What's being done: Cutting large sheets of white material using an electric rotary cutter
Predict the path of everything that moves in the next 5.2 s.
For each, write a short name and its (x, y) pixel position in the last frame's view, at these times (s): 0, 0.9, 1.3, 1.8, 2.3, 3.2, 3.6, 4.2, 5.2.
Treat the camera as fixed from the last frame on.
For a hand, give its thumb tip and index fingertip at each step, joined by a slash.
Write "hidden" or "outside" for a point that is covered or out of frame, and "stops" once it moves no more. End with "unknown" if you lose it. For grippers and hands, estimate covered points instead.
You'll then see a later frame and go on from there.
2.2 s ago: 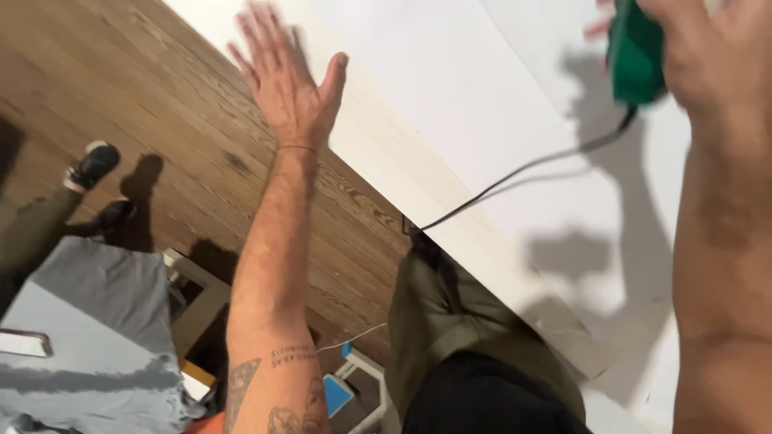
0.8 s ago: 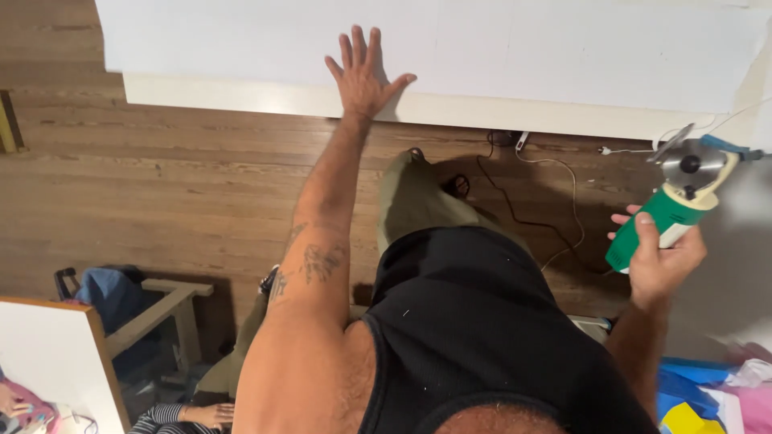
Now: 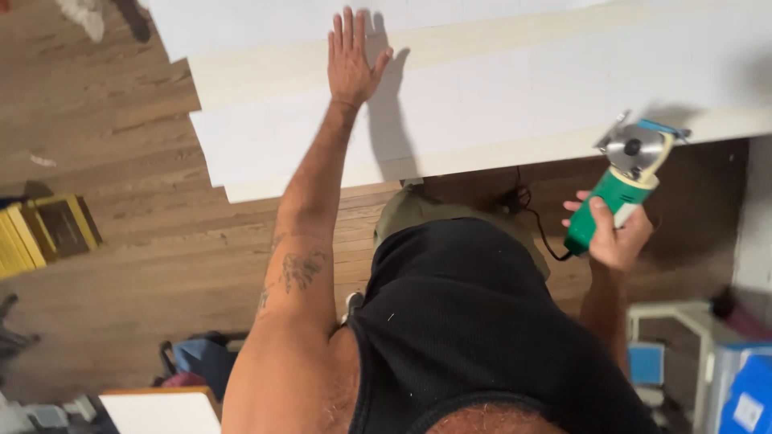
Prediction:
green electric rotary cutter: (621, 189) (605, 230) (652, 270) (703, 206) (749, 269) outside outside outside outside
left hand: (391, 48)/(360, 12) outside outside outside outside (515, 126)/(540, 96) (575, 106)/(576, 69) (646, 100)/(628, 58) outside
right hand: (595, 197)/(592, 198) (576, 233)/(579, 241) (621, 268)/(620, 279) (674, 206)/(672, 213) (719, 260)/(714, 267) outside outside outside outside

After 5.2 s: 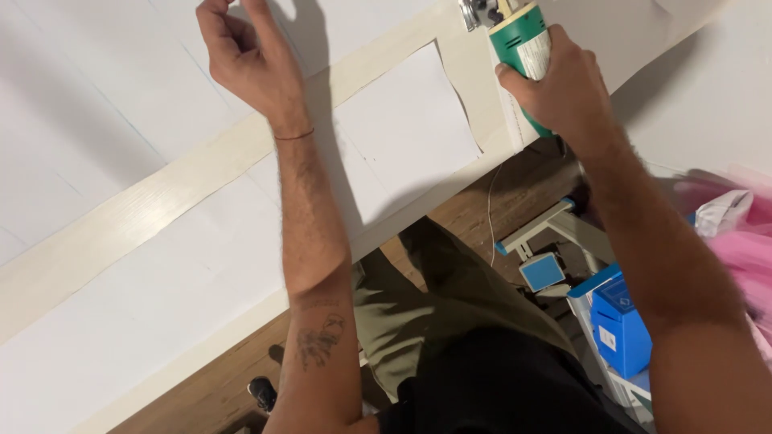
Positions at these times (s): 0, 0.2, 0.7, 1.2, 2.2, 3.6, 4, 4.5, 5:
green electric rotary cutter: (521, 42) (522, 41) (523, 38) (521, 30) (510, 6) outside outside outside outside
left hand: outside/(246, 15) outside/(242, 6) outside outside outside stops
right hand: (501, 76)/(536, 56) (503, 72)/(536, 59) (503, 68)/(535, 59) (500, 60)/(533, 52) (489, 38)/(522, 30) outside outside outside outside

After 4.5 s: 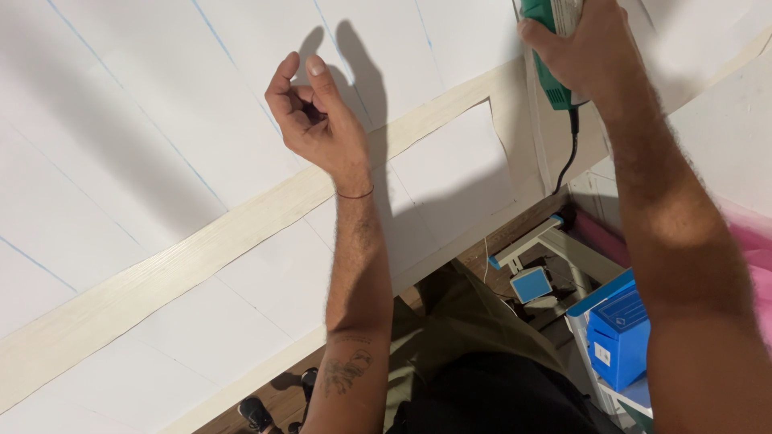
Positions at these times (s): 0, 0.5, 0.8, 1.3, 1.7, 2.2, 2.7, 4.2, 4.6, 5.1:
green electric rotary cutter: (549, 17) (547, 7) outside outside outside outside outside outside outside outside
left hand: (310, 67)/(297, 58) (314, 68)/(298, 59) (311, 65)/(299, 59) (311, 64)/(299, 58) (312, 64)/(300, 58) (325, 60)/(301, 54) (371, 33)/outside unknown
right hand: (524, 24)/outside (522, 4)/outside outside outside outside outside outside (511, 13)/(530, 3) outside (511, 6)/outside

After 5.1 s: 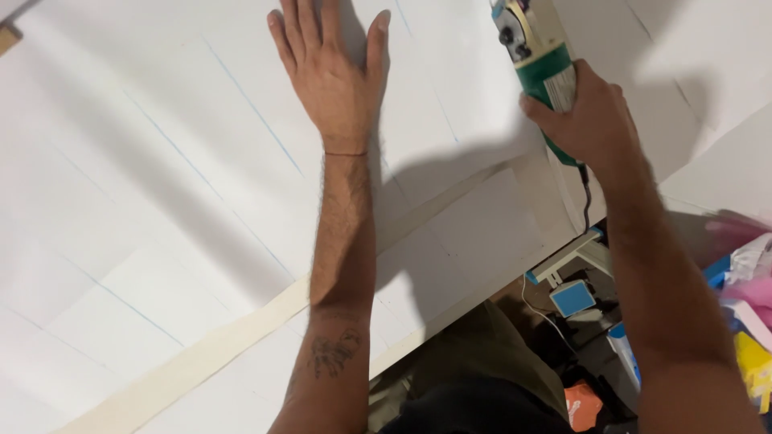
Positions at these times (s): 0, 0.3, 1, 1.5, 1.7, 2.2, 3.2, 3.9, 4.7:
green electric rotary cutter: (544, 75) (540, 42) (538, 25) (535, 18) (534, 14) (532, 1) outside outside (711, 203)
left hand: (384, 12)/outside (383, 11)/outside (425, 37)/outside (424, 36)/outside (423, 36)/outside (423, 36)/outside (424, 40)/outside (425, 39)/outside (405, 46)/outside
right hand: (526, 100)/(558, 74) (519, 70)/(552, 48) (514, 55)/(548, 41) (511, 47)/(544, 34) (510, 41)/(544, 29) (505, 25)/(539, 7) outside outside (683, 232)/(708, 225)

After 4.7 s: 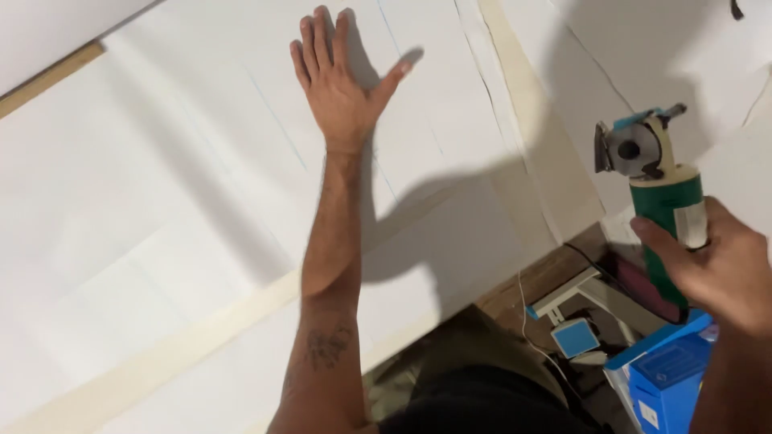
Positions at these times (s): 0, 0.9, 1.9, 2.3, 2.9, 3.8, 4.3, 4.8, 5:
green electric rotary cutter: (663, 199) (739, 312) (702, 316) (675, 298) (561, 412) outside outside outside outside
left hand: (404, 60)/(339, 13) (428, 196)/(404, 159) (393, 257)/(385, 236) (391, 301)/(373, 272) (230, 346)/(190, 333) (107, 395)/(67, 341) (47, 400)/(30, 358) outside outside
right hand: (640, 223)/(665, 220) (706, 327)/(729, 327) (673, 332)/(695, 335) (645, 314)/(659, 317) (536, 426)/(543, 412) outside outside outside outside

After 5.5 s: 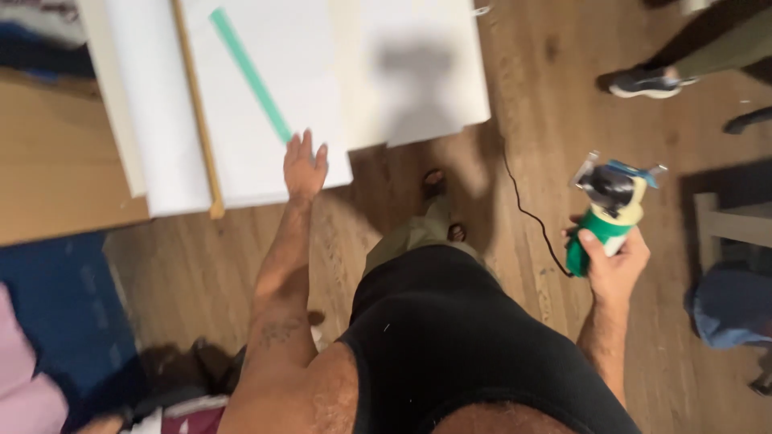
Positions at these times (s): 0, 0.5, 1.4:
green electric rotary cutter: (606, 223) (448, 238) (420, 38)
left hand: (321, 149)/(305, 132) (245, 126)/(228, 106) outside
right hand: (584, 229)/(590, 224) (432, 244)/(443, 236) (405, 40)/(415, 48)

